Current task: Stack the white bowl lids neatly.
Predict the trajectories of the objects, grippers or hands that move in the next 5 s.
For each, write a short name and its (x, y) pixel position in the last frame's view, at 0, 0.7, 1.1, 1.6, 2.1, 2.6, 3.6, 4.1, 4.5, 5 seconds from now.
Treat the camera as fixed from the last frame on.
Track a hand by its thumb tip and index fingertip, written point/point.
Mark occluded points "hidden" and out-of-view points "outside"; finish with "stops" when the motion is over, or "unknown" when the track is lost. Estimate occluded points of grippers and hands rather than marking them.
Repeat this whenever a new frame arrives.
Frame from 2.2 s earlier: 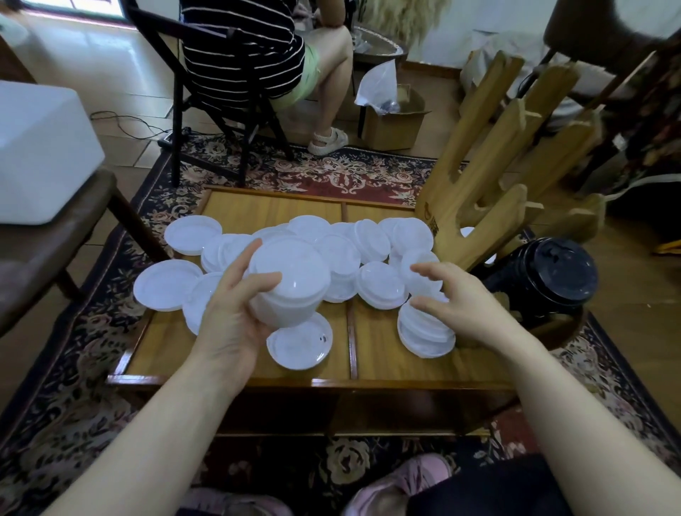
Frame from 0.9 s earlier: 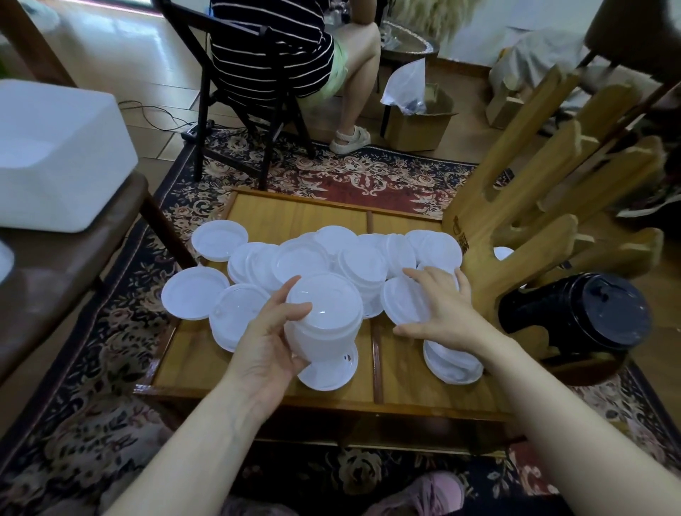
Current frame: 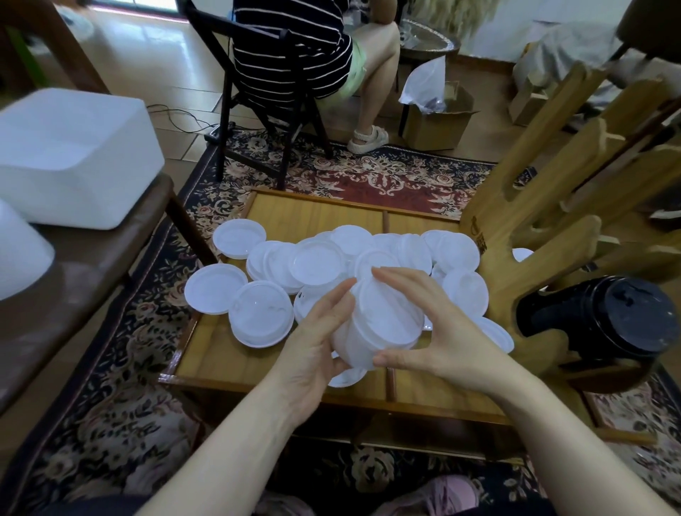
stack of white plastic lids: (356, 334) (361, 325) (322, 297) (310, 284) (319, 282) (331, 284) (326, 284) (329, 286) stops
white plastic lid: (377, 264) (377, 264) (377, 264) (373, 271) (395, 251) (372, 277) (364, 264) (360, 265) (360, 268) (355, 269)
left hand: (362, 293)/(364, 281) (367, 311)/(359, 274) (319, 284)/(310, 251) (301, 273)/(301, 245) (313, 271)/(311, 243) (341, 278)/(332, 240) (343, 267)/(328, 238) (333, 254)/(330, 241) (339, 259)/(331, 242) (326, 267)/(326, 246)
right hand: (370, 360)/(370, 273) (368, 351)/(376, 273) (431, 293)/(436, 259) (359, 283)/(385, 233) (385, 257)/(405, 211) (373, 244)/(392, 248) (353, 293)/(361, 229) (330, 283)/(364, 228) (329, 287)/(367, 236) (342, 298)/(356, 237)

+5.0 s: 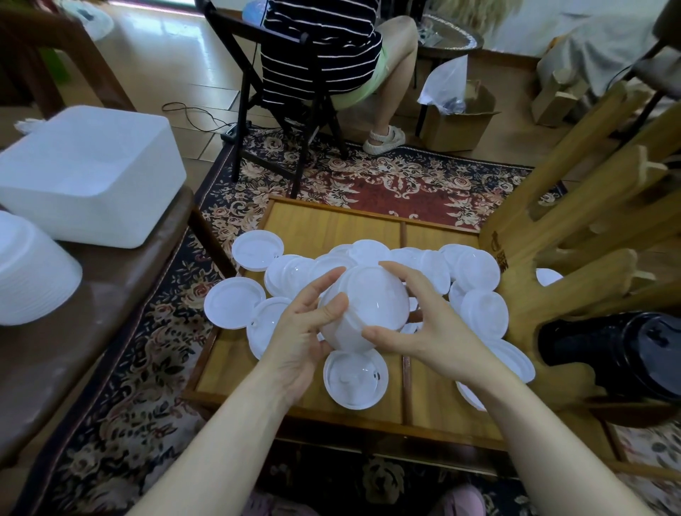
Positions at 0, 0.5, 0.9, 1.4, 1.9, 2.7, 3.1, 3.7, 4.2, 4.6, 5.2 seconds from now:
stack of white plastic lids: (352, 317) (354, 314) (362, 311) (356, 312) (354, 312) (356, 325) (357, 326) (364, 328) (361, 313) stops
white plastic lid: (484, 314) (484, 314) (484, 314) (482, 307) (473, 306) (394, 307) (396, 306) (386, 306) (368, 296) (374, 304) hidden
white plastic lid: hidden hidden hidden hidden hidden (477, 305) (477, 305) (477, 305) (477, 305) (477, 305) (463, 302)
left hand: (347, 297)/(347, 271) (359, 300)/(346, 269) (365, 304)/(355, 263) (349, 303)/(348, 265) (348, 301)/(346, 267) (360, 306)/(356, 275) (369, 304)/(358, 272) (363, 302)/(367, 276) (351, 298)/(354, 270) (368, 307)/(362, 267) (358, 304)/(355, 269)
right hand: (363, 329)/(378, 264) (354, 330)/(373, 262) (354, 332)/(373, 260) (470, 312)/(489, 277) (466, 323)/(487, 281) (384, 351)/(375, 275) (381, 350)/(377, 269) (385, 352)/(377, 272) (366, 343)/(376, 263) (371, 347)/(378, 270) (446, 315)/(468, 273)

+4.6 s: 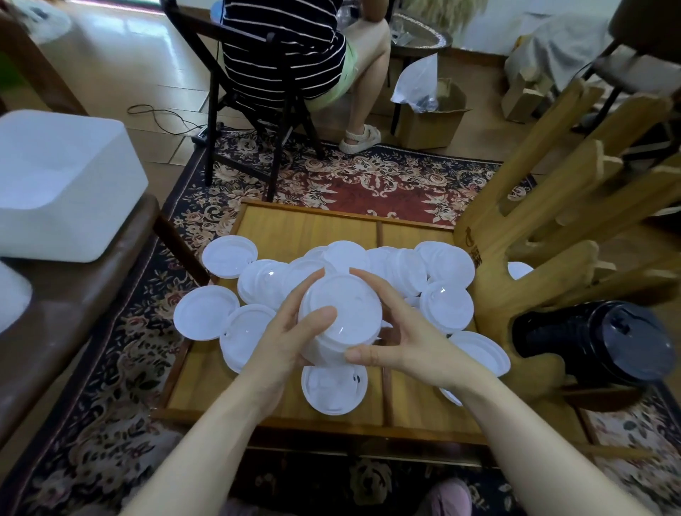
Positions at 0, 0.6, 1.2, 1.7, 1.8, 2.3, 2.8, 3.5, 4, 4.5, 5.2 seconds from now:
stack of white plastic lids: (338, 320) (334, 318) (334, 319) (328, 329) (328, 330) (329, 333) (327, 336) (335, 341) (334, 311) (334, 310) (302, 296)
white plastic lid: (447, 305) (438, 300) (433, 283) (362, 302) (362, 302) (357, 310) (353, 313) (359, 320) (337, 295) (340, 297) hidden
left hand: (339, 312)/(334, 270) (328, 309)/(327, 272) (326, 306)/(326, 273) (333, 305)/(327, 272) (333, 306)/(328, 275) (336, 302)/(335, 279) (321, 297)/(333, 282) (329, 303)/(343, 288) (319, 295)/(324, 276) (324, 301)/(327, 269) (300, 286)/(292, 261)
right hand: (345, 351)/(350, 272) (423, 313)/(443, 270) (410, 300)/(438, 246) (354, 339)/(348, 263) (355, 338)/(348, 262) (350, 351)/(334, 275) (330, 352)/(336, 274) (356, 364)/(332, 285) (335, 346)/(346, 264) (345, 336)/(353, 265) (354, 309)/(373, 260)

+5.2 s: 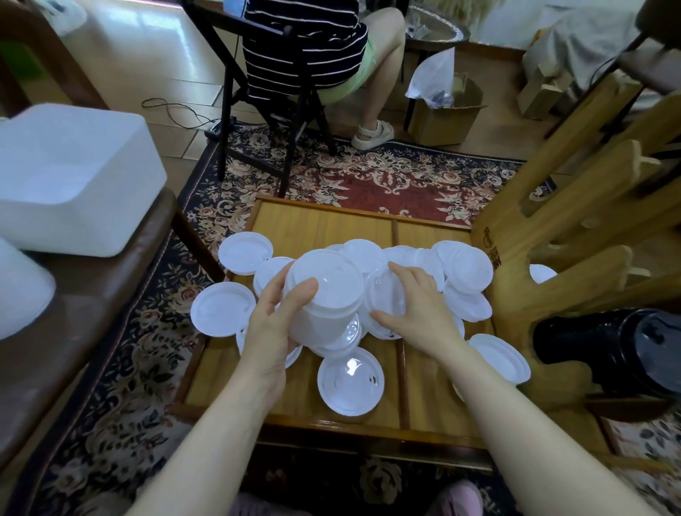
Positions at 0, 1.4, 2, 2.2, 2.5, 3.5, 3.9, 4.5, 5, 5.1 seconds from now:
stack of white plastic lids: (322, 296) (351, 330) (355, 332) (354, 330) (356, 323) (340, 306) (348, 309) (350, 312) (355, 320) (355, 321)
white plastic lid: (385, 298) (378, 298) (380, 305) (376, 303) (372, 303) hidden hidden hidden hidden hidden
white plastic lid: hidden hidden hidden hidden hidden (432, 323) (439, 325) (403, 273) (389, 283) (389, 287)
left hand: (321, 286)/(312, 260) (347, 297)/(354, 279) (354, 312)/(362, 284) (346, 306)/(358, 282) (350, 301)/(356, 279) (333, 296)/(329, 263) (339, 299)/(338, 266) (348, 304)/(339, 264) (357, 308)/(350, 271) (357, 308)/(351, 272)
right hand: (371, 310)/(390, 260) (372, 338)/(354, 276) (379, 348)/(361, 275) (370, 344)/(360, 273) (360, 349)/(358, 272) (425, 347)/(427, 331) (443, 320)/(449, 328) (435, 273)/(411, 257) (383, 302)/(395, 257) (376, 314)/(392, 259)

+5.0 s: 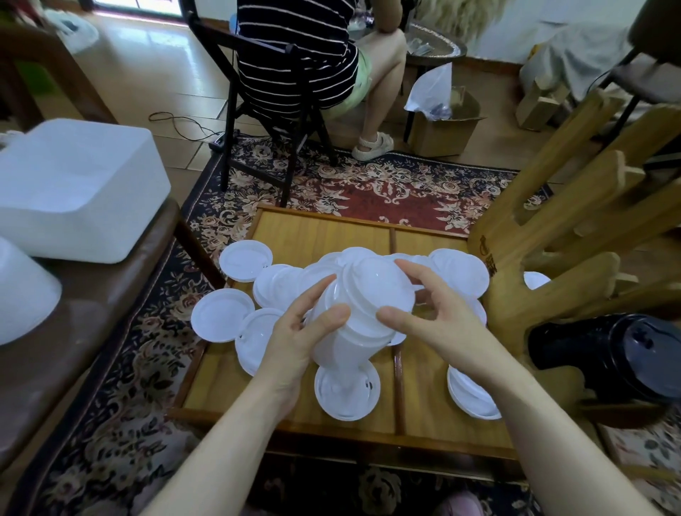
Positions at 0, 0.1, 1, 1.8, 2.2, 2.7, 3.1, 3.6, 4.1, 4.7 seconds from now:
stack of white plastic lids: (349, 325) (349, 326) (353, 330) (351, 311) (350, 314) (303, 292) (309, 294) (332, 312) (332, 320) (337, 325)
white plastic lid: (380, 287) (380, 291) (378, 308) (359, 291) (354, 298) hidden hidden hidden hidden hidden
white plastic lid: (397, 337) (397, 337) (397, 337) (397, 337) (397, 337) (397, 337) (374, 313) (402, 247) (340, 273) hidden
left hand: (350, 312)/(345, 277) (350, 312)/(347, 278) (355, 311)/(350, 277) (321, 296)/(334, 274) (347, 308)/(348, 274) (300, 281)/(290, 254) (305, 281)/(294, 252) (332, 295)/(322, 265) (335, 297)/(328, 266) (343, 307)/(341, 274)
right hand: (376, 307)/(389, 264) (369, 318)/(386, 266) (379, 350)/(373, 269) (373, 314)/(374, 254) (370, 323)/(368, 262) (390, 322)/(397, 285) (380, 337)/(386, 334) (439, 265)/(428, 259) (374, 326)/(385, 253) (355, 339)/(363, 260)

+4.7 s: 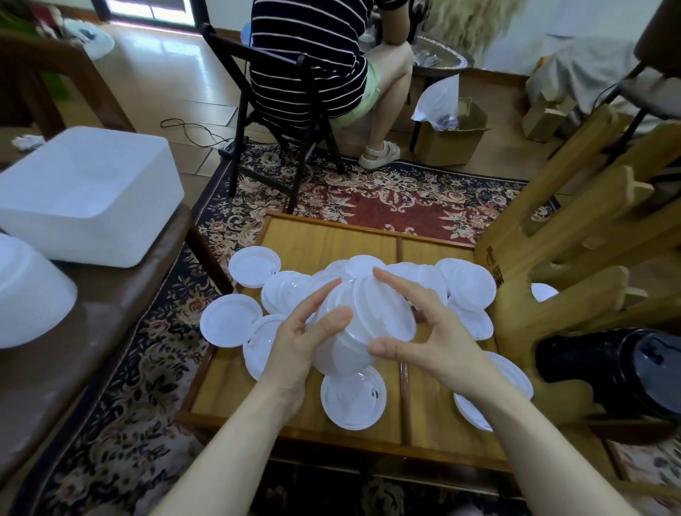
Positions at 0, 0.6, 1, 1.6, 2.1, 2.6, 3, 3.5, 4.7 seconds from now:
stack of white plastic lids: (346, 333) (353, 332) (353, 333) (344, 309) (342, 303) (306, 302) (145, 349) outside outside
white plastic lid: (382, 311) (381, 311) (378, 318) (332, 287) (316, 288) hidden hidden hidden hidden
left hand: (353, 315)/(351, 282) (356, 310)/(350, 282) (355, 311)/(353, 283) (320, 292)/(328, 274) (311, 282)/(334, 266) (273, 270)/(272, 238) (96, 348)/(97, 260) outside outside
right hand: (365, 348)/(373, 269) (367, 343)/(376, 271) (357, 347)/(381, 282) (380, 299)/(363, 284) (375, 291)/(357, 283) (350, 287)/(337, 275) (197, 324)/(205, 294) outside outside

